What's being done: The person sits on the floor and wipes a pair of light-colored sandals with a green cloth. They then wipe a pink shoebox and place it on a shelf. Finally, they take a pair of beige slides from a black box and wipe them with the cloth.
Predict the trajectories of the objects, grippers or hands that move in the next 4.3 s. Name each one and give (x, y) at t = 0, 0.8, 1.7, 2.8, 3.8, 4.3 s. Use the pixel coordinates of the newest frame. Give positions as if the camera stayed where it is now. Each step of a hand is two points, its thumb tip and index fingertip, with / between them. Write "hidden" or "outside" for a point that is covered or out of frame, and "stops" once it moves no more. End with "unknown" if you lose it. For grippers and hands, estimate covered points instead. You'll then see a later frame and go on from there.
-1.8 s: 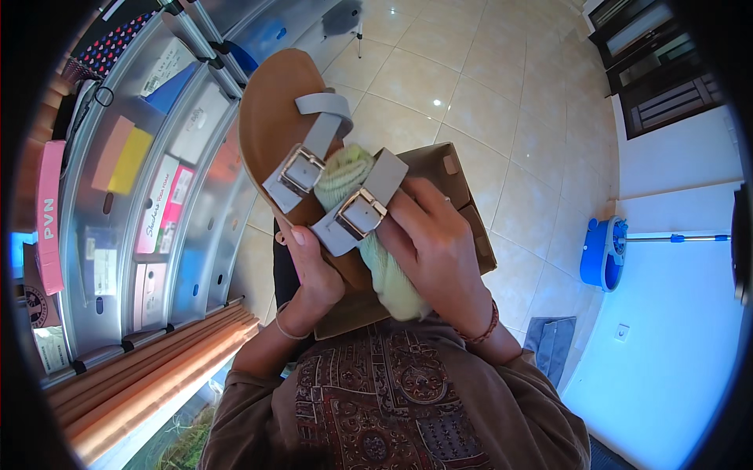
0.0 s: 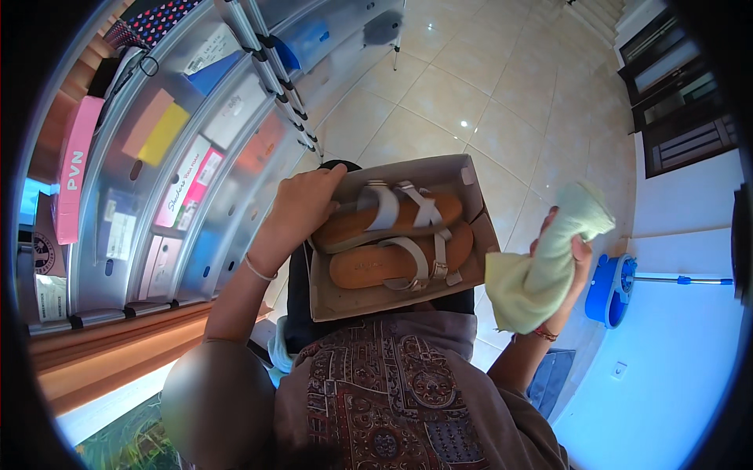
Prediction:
light green cloth: (547, 261) (475, 246) (466, 250) (503, 268) (503, 279) (498, 298)
cardboard shoebox base: (398, 239) (370, 246) (368, 251) (379, 295) (380, 313) hidden
pink PVN shoebox lid: (78, 167) (62, 162) (165, 161) (388, 244) (380, 231) (376, 245)
left hand: (335, 209)/(336, 176) (107, 167)/(63, 138) (150, 286)/(108, 261) (298, 296)/(291, 215) (270, 186)/(281, 160) (272, 212)/(276, 185)
right hand: (575, 230)/(563, 198) (462, 228)/(479, 191) (461, 228)/(478, 191) (494, 229)/(503, 221) (486, 261)/(501, 249) (477, 287)/(493, 270)

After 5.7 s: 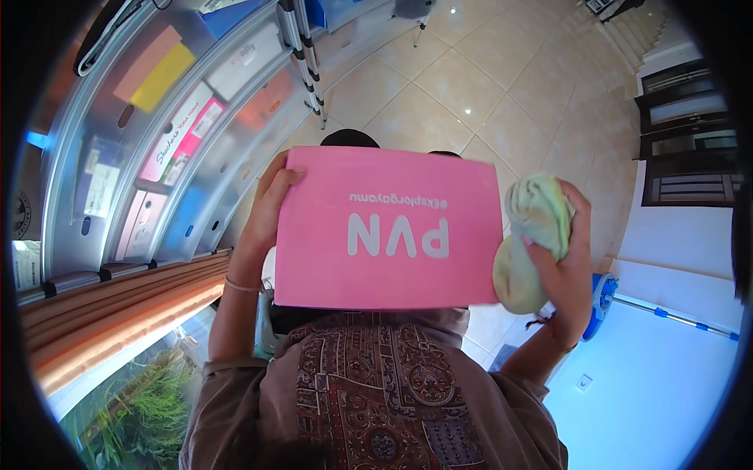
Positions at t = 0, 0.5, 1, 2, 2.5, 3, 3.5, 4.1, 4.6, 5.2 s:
light green cloth: (532, 239) (471, 167) (470, 166) (519, 173) (441, 193) (447, 217) (463, 256) (522, 181) (424, 151) (421, 156)
pink PVN shoebox lid: (388, 227) (399, 186) (401, 188) (418, 225) (431, 259) (431, 259) (431, 259) (431, 259) (416, 226) (416, 225)
left hand: (300, 169)/(309, 156) (330, 244)/(309, 219) (387, 76)/(391, 79) (337, 216)/(288, 128) (447, 211)/(427, 122) (435, 250)/(423, 141) (432, 281)/(463, 219) (370, 125)/(357, 93) (342, 196)/(343, 166) (356, 115)/(384, 125)
right hand: (527, 237)/(544, 185) (446, 182)/(431, 153) (444, 182)/(423, 164) (528, 158)/(522, 107) (466, 210)/(477, 160) (491, 224)/(516, 215) (499, 283)/(477, 233) (522, 156)/(508, 122) (382, 154)/(383, 128) (373, 159)/(377, 135)

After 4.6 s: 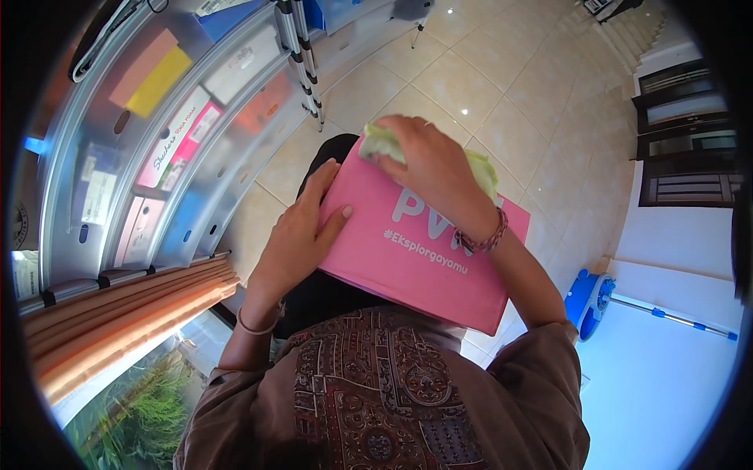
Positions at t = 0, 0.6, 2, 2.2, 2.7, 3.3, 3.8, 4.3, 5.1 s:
light green cloth: (426, 159) (423, 164) (410, 185) (404, 216) (402, 253) (457, 168) (459, 167) (449, 175) (410, 244)
left hand: (343, 204)/(343, 173) (357, 121)/(385, 131) (344, 129)/(379, 140) (350, 133)/(379, 141) (358, 138)/(380, 142) (370, 147)/(367, 136) (375, 158)/(373, 137) (363, 171)/(365, 143) (351, 161)/(364, 139)
right hand: (383, 161)/(384, 134) (374, 167)/(378, 141) (364, 196)/(370, 169) (356, 238)/(359, 209) (345, 307)/(331, 273) (436, 158)/(450, 140) (438, 151)/(452, 137) (415, 158)/(427, 136) (358, 282)/(357, 252)

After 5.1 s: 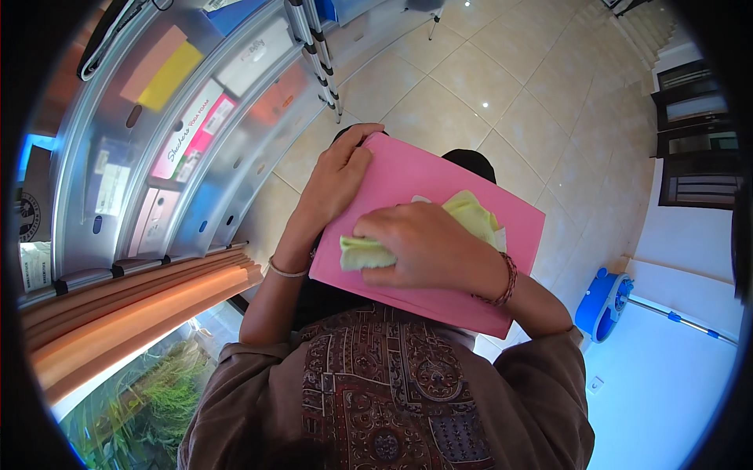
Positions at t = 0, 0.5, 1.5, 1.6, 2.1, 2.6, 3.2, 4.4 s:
light green cloth: (424, 235) (433, 207) (460, 174) (461, 174) (467, 178) (459, 194) (433, 246) (462, 180)
left hand: (365, 150)/(378, 129) (367, 150)/(376, 131) (369, 150)/(375, 121) (369, 159)/(380, 127) (380, 184)/(381, 131) (379, 182)/(383, 138) (370, 166)/(383, 135) (389, 184)/(392, 125)
right hand: (369, 273)/(370, 243) (389, 228)/(389, 198) (415, 164)/(431, 147) (417, 165)/(432, 147) (421, 170)/(438, 154) (411, 189)/(421, 168) (383, 276)/(388, 251) (422, 169)/(435, 154)

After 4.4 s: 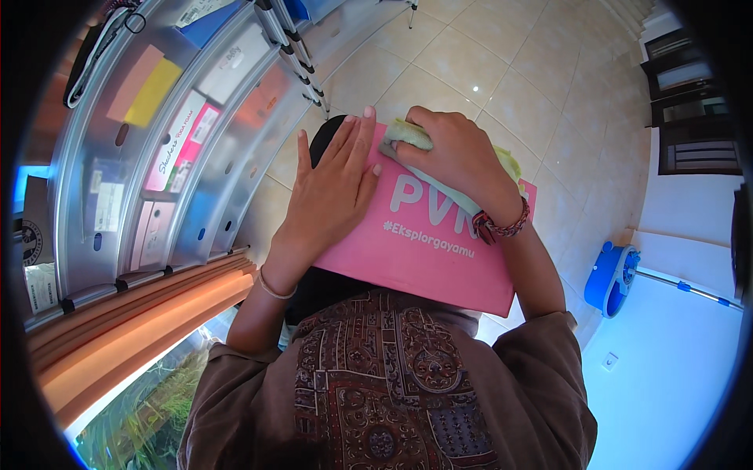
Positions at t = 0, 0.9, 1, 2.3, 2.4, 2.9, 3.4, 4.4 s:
light green cloth: (445, 159) (443, 196) (444, 204) (442, 191) (445, 182) (456, 160) (452, 264) (553, 242)
left hand: (371, 170)/(367, 110) (368, 172)/(366, 124) (368, 172)/(366, 124) (364, 174)/(368, 129) (364, 174)/(371, 129) (362, 169)/(370, 130) (359, 171)/(371, 130) (349, 171)/(355, 129)
right hand: (402, 151)/(415, 135) (397, 200)/(398, 175) (396, 206)/(397, 181) (401, 183)/(412, 158) (406, 173)/(416, 151) (414, 152)/(430, 137) (407, 305)/(397, 280) (557, 203)/(568, 206)

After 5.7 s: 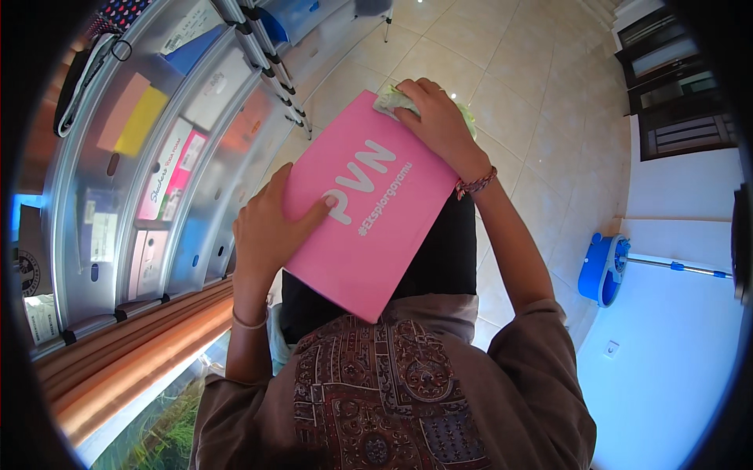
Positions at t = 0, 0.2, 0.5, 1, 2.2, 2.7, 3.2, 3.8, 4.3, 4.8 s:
light green cloth: (414, 110) (414, 110) (463, 146) (449, 144) (424, 148) (346, 190) (462, 122) (373, 194) (369, 217) (413, 165)
pink PVN shoebox lid: (367, 202) (375, 207) (387, 217) (386, 221) (380, 212) (367, 214) (378, 209) (372, 214) stops
left hand: (327, 202)/(289, 172) (336, 210)/(302, 171) (350, 209)/(320, 164) (349, 209)/(315, 170) (335, 224)/(265, 162) (267, 272)/(223, 183) (276, 207)/(268, 173) (232, 254)/(255, 177) (245, 253)/(258, 175) (265, 261)/(264, 171)
right hand: (398, 111)/(399, 92) (408, 114)/(414, 101) (397, 134)/(411, 119) (384, 130)/(402, 113) (362, 147)/(372, 125) (292, 236)/(274, 207) (416, 124)/(427, 106) (315, 224)/(311, 194) (318, 267)/(305, 240) (356, 167)/(365, 145)

